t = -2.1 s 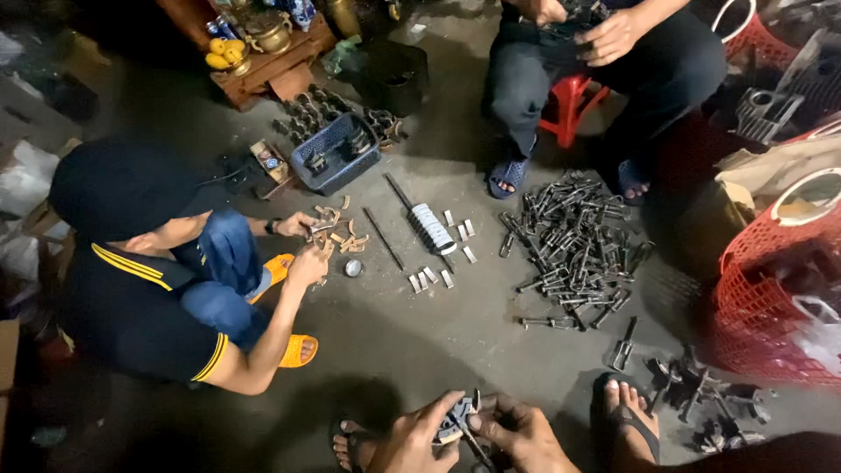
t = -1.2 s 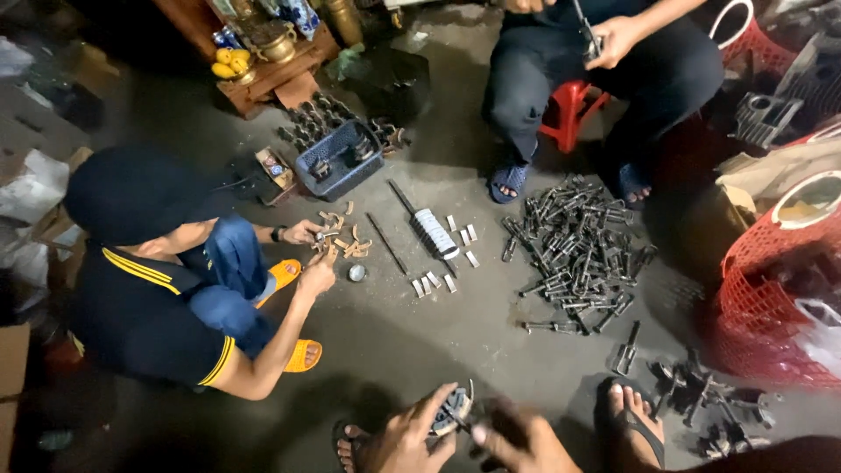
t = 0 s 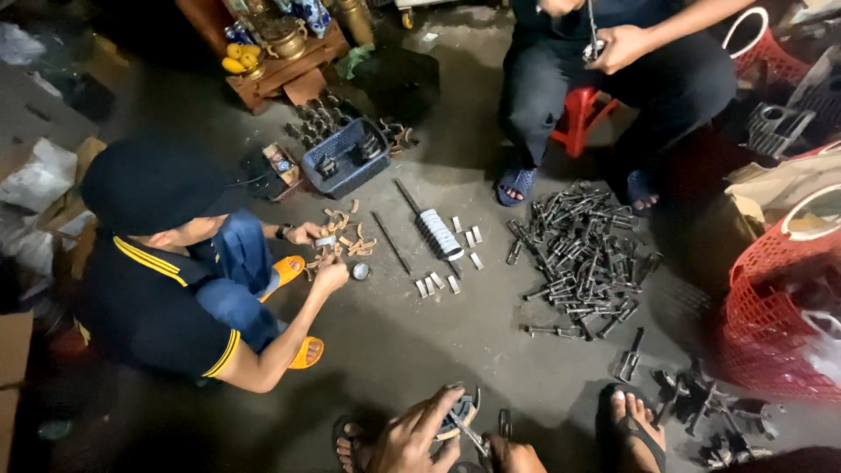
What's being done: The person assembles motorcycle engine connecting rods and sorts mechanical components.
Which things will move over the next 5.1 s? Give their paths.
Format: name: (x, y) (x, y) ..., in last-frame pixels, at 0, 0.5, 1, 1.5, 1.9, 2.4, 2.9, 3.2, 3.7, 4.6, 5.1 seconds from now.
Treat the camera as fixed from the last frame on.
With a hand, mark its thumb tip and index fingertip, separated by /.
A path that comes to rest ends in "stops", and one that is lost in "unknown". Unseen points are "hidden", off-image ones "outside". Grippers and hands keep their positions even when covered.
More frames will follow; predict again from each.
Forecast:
clutch shoe assembly with screw clamp: (456, 415) (452, 437) (444, 423) (448, 432) (445, 424) (440, 423) (460, 431) (461, 432) (462, 431) (446, 412) (454, 414)
left hand: (450, 439)/(454, 388) (451, 451)/(452, 410) (441, 448)/(447, 391) (456, 452)/(446, 375) (445, 451)/(438, 390) (445, 445)/(437, 393) (459, 456)/(458, 403) (463, 457)/(458, 400) (461, 458)/(457, 400) (449, 429)/(442, 378) (458, 437)/(449, 385)
right hand: (612, 405)/(625, 391) (614, 411)/(622, 391) (609, 413)/(619, 391) outside (483, 468)/(494, 463) (484, 469)/(486, 459) (474, 445)/(471, 425) (475, 443)/(471, 423) (475, 441)/(470, 425) (484, 454)/(489, 451) (476, 466)/(493, 456)

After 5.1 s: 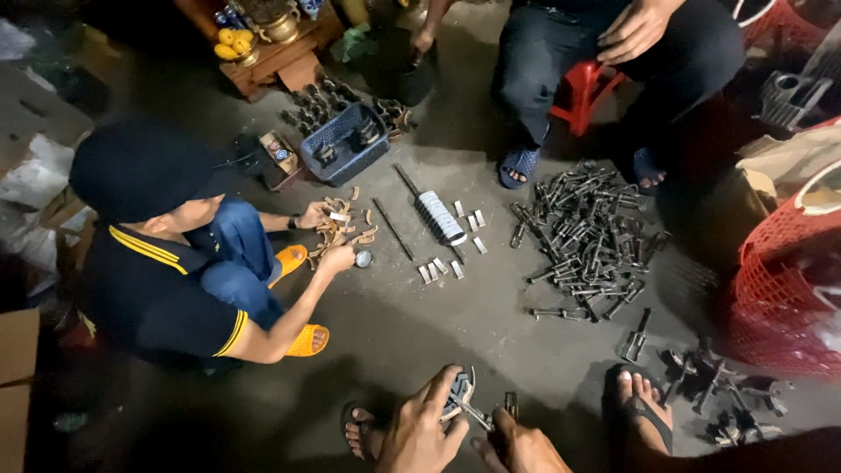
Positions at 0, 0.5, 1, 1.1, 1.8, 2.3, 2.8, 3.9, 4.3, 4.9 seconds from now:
clutch shoe assembly with screw clamp: (457, 394) (464, 402) (461, 409) (445, 398) (445, 402) (436, 385) (436, 388) (458, 412) (453, 403) (441, 399)
left hand: (461, 416)/(451, 365) (465, 428)/(461, 374) (456, 427)/(468, 384) (458, 425)/(433, 340) (452, 418)/(447, 347) (448, 392)/(440, 352) (444, 396)/(420, 342) (468, 421)/(474, 402) (468, 417)/(466, 399) (454, 411)/(451, 380)
right hand: (481, 443)/(498, 433) (482, 465)/(489, 438) (485, 464)/(483, 457) (496, 446)/(498, 416) (488, 444)/(493, 434) (512, 373)/(517, 382) unknown

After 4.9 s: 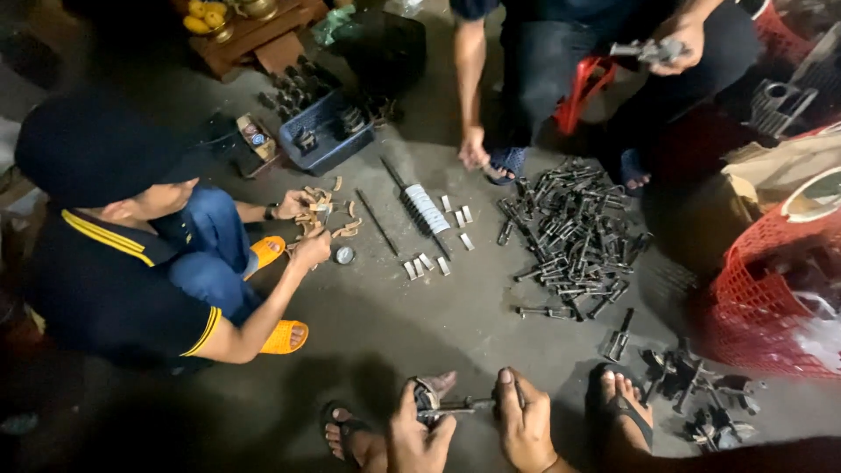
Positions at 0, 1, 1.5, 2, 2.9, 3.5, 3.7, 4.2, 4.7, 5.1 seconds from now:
clutch shoe assembly with screw clamp: (431, 403) (438, 401) (510, 414) (681, 412) hidden hidden hidden hidden hidden hidden
dark metal clutch shoes: hidden hidden hidden hidden hidden (438, 363) (417, 383) (417, 380) (414, 363) (421, 367)
curved friction lining: hidden hidden hidden hidden hidden hidden hidden (434, 241) (446, 322) (455, 382)
left hand: (444, 415)/(442, 383) (443, 412)/(439, 379) (433, 397)/(433, 321) (421, 422)/(428, 385) (424, 413)/(423, 398) (444, 361)/(452, 369) (433, 376)/(432, 387) (430, 377)/(427, 374) (418, 365)/(411, 365) (425, 376)/(422, 370)
right hand: (504, 379)/(498, 390) (492, 390)/(486, 413) (500, 394)/(497, 402) (672, 399)/(681, 411) (528, 365)/(535, 346) (436, 336)/(433, 328) (439, 287)/(441, 286) (429, 265)/(423, 258) (481, 323)/(479, 327) (477, 378)/(474, 382)

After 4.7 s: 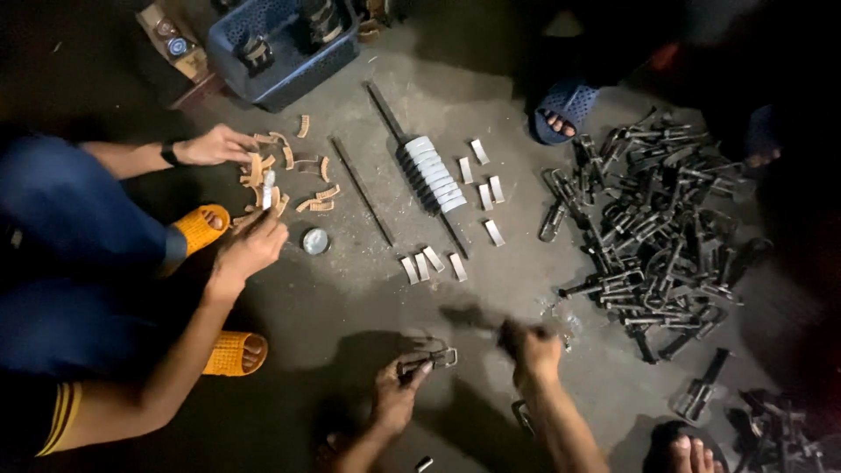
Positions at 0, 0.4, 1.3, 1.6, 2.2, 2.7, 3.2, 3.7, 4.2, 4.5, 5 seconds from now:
dark metal clutch shoes: (423, 361) (431, 364) (428, 368) (428, 369) (431, 366) (434, 367) (432, 365) (441, 363) (434, 362) stops
curved friction lining: (457, 267) (457, 267) (457, 267) (455, 265) (469, 384) (466, 379) (474, 374) (479, 374) (468, 372) (465, 377) hidden
curved friction lining: (465, 310) (470, 376) (457, 375) (458, 377) hidden hidden hidden hidden hidden hidden hidden
metal screw clamp: hidden hidden hidden hidden hidden hidden (657, 341) (546, 347) (528, 347) (481, 378) (470, 373)
left hand: (428, 367)/(419, 362) (436, 377)/(432, 367) (437, 375)/(434, 367) (435, 377)/(431, 369) (439, 372)/(436, 363) (440, 374)/(432, 363) (440, 372)/(436, 365) stops
right hand: (512, 320)/(508, 324) (497, 374)/(492, 377) (475, 330)/(490, 317) (475, 298)/(476, 272) (484, 391)/(482, 401) (480, 381)/(474, 384) (637, 336)/(655, 332) (560, 354)/(557, 345) (543, 371)/(541, 348) (493, 383)/(491, 368) (479, 386)/(477, 365)

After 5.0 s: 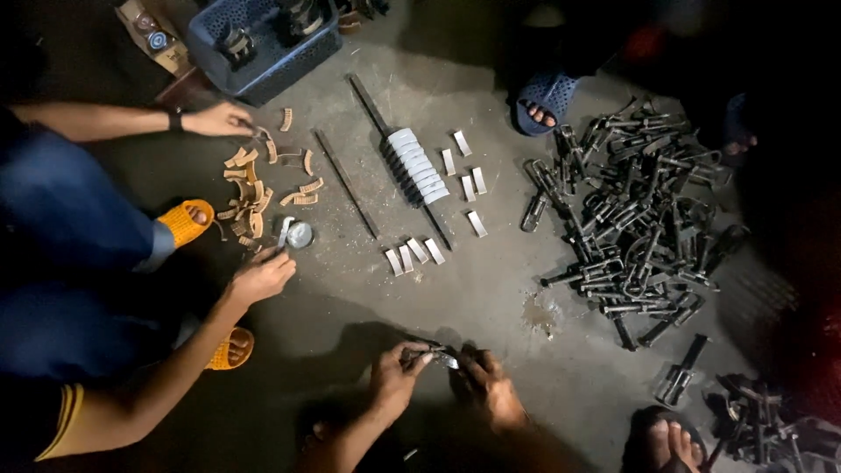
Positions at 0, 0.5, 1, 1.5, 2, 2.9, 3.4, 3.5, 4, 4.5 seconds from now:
dark metal clutch shoes: (420, 353) (424, 354) (428, 354) (431, 353) (439, 356) (443, 338) (471, 341) (472, 355) outside outside
metal screw clamp: (460, 365) (458, 368) (457, 371) (460, 370) (461, 366) (467, 357) (493, 368) (494, 391) outside outside
left hand: (430, 359)/(427, 353) (422, 355)/(423, 346) (440, 358)/(429, 352) (439, 359)/(422, 349) (438, 364)/(444, 341) (436, 326)/(445, 326) (471, 354)/(469, 322) (467, 368)/(469, 332) outside outside
right hand: (469, 378)/(467, 357) (460, 377)/(455, 356) (461, 384)/(456, 365) (466, 376)/(461, 357) (462, 381)/(456, 348) (464, 365)/(463, 348) (483, 364)/(487, 352) (483, 375)/(485, 367) outside outside

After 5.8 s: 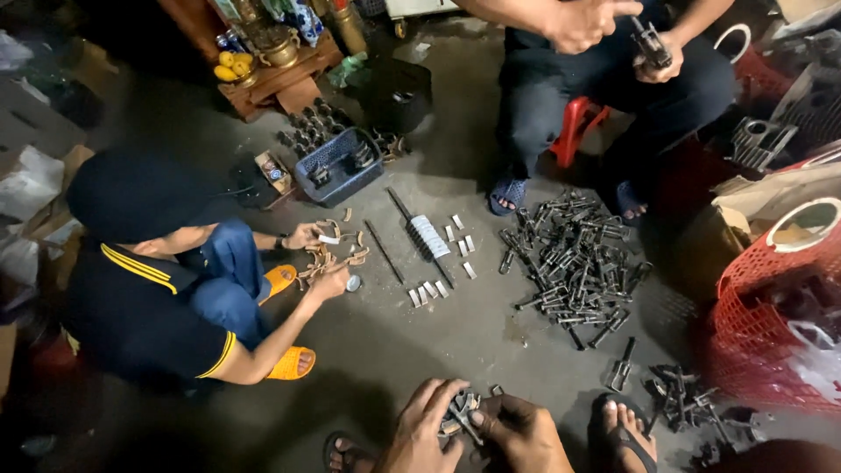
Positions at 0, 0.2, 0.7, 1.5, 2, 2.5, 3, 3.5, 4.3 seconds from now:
dark metal clutch shoes: (459, 410) (460, 413) (461, 415) (460, 413) (456, 403) (456, 407) (446, 397) stops
left hand: (455, 439)/(463, 381) (455, 446)/(465, 386) (457, 447)/(467, 387) (457, 445)/(467, 389) (457, 428)/(459, 378) (456, 429)/(458, 381) (447, 423)/(444, 370) stops
right hand: (475, 413)/(476, 416) (477, 418)/(478, 420) (482, 417)/(482, 418) (481, 422)/(480, 417) (477, 432)/(482, 407) (477, 438)/(484, 403) (487, 445)/(493, 438) (487, 446)/(496, 427) (496, 430)/(497, 418)

